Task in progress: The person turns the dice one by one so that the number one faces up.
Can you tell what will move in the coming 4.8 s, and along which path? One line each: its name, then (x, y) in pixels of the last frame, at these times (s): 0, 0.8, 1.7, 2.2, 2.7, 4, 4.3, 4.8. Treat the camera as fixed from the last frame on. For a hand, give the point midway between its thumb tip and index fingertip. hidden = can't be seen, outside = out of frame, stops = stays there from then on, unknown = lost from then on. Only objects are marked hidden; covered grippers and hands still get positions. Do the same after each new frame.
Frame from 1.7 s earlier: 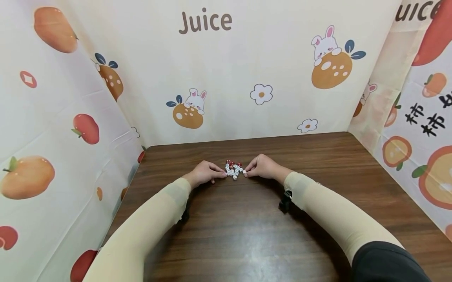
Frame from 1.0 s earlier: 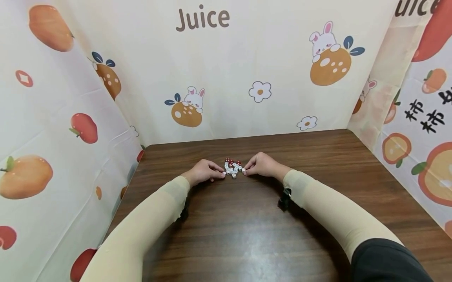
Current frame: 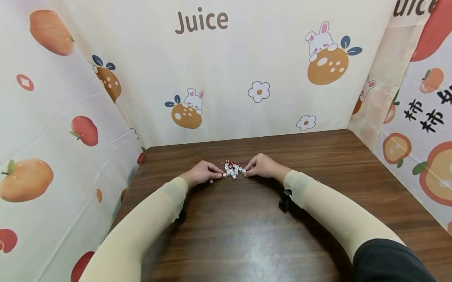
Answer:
small white die: (225, 175) (225, 175) (227, 176) (228, 176) (225, 176) (226, 176) (224, 176) (217, 180)
left hand: (222, 176) (223, 177) (225, 176) (226, 177) (225, 178) (226, 179) (225, 179) (218, 184)

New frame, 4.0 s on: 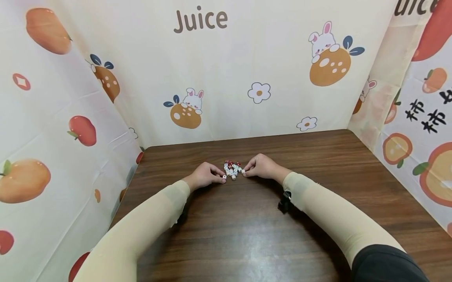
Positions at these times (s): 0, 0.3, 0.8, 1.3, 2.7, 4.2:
small white die: (225, 177) (222, 177) (215, 181) (212, 185) stops
left hand: (225, 180) (223, 181) (216, 186) (213, 189) stops

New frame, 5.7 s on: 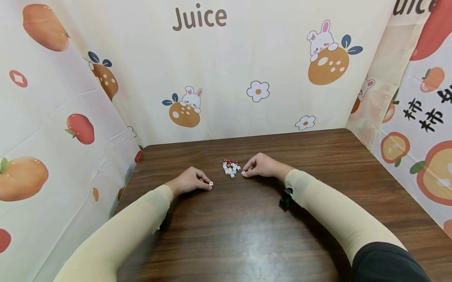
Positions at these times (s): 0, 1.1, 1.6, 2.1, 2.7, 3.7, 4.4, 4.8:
small white die: (244, 173) (243, 174) (244, 173) (229, 182) (217, 182) stops
right hand: (244, 176) (244, 178) (244, 177) (230, 187) (217, 187) (216, 188) (223, 188) (240, 174)

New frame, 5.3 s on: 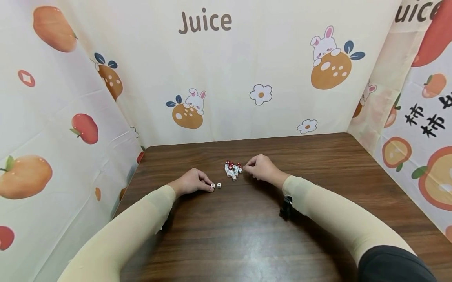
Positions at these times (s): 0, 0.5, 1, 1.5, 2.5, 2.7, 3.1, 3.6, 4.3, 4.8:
small white die: (240, 170) (240, 170) (240, 171) (241, 171) (242, 171) (243, 172) (243, 171) (242, 173) (231, 183) (227, 185)
right hand: (245, 170) (241, 169) (243, 172) (241, 171) (245, 173) (246, 172) (243, 175) (243, 177) (232, 188) (226, 189)

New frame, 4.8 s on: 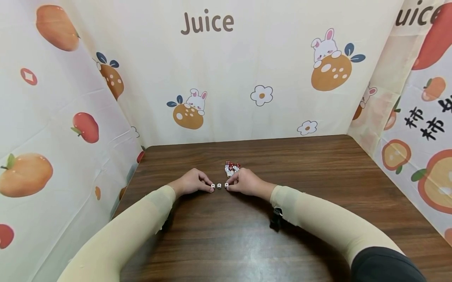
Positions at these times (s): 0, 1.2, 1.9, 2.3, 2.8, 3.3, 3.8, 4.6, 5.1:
right hand: (226, 190) (234, 180) (236, 183) (236, 183) (235, 181) (236, 182) (233, 183) (235, 184) (232, 189)

